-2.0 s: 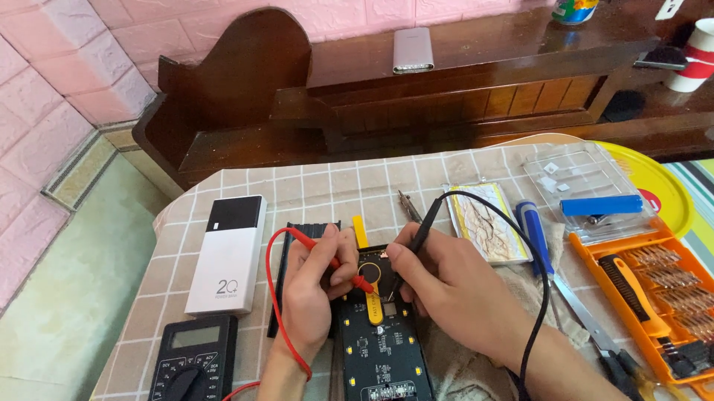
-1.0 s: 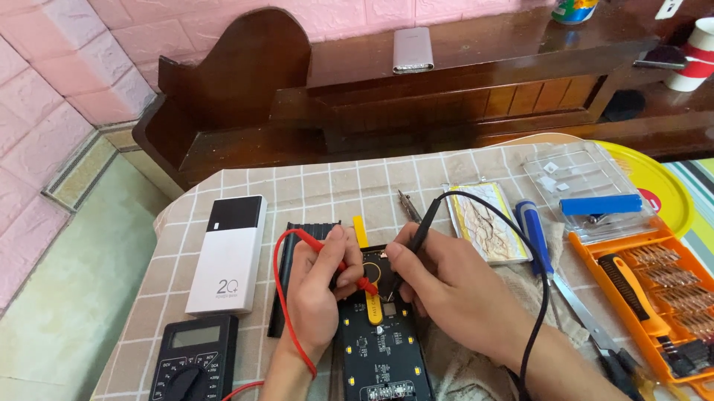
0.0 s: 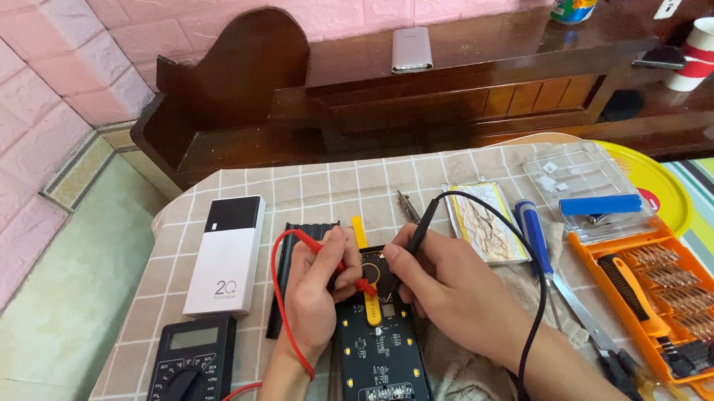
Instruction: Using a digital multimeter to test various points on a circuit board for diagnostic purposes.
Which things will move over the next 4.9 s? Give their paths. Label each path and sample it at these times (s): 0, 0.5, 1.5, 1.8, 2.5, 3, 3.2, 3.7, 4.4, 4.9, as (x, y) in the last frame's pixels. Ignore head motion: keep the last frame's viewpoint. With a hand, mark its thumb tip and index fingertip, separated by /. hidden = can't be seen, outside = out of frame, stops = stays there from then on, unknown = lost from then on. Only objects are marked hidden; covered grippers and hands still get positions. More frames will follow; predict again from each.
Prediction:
left hand: (341, 228)/(342, 284) (341, 228)/(340, 287) (349, 232)/(346, 291) (349, 239)/(346, 288) (348, 246)/(343, 291) stops

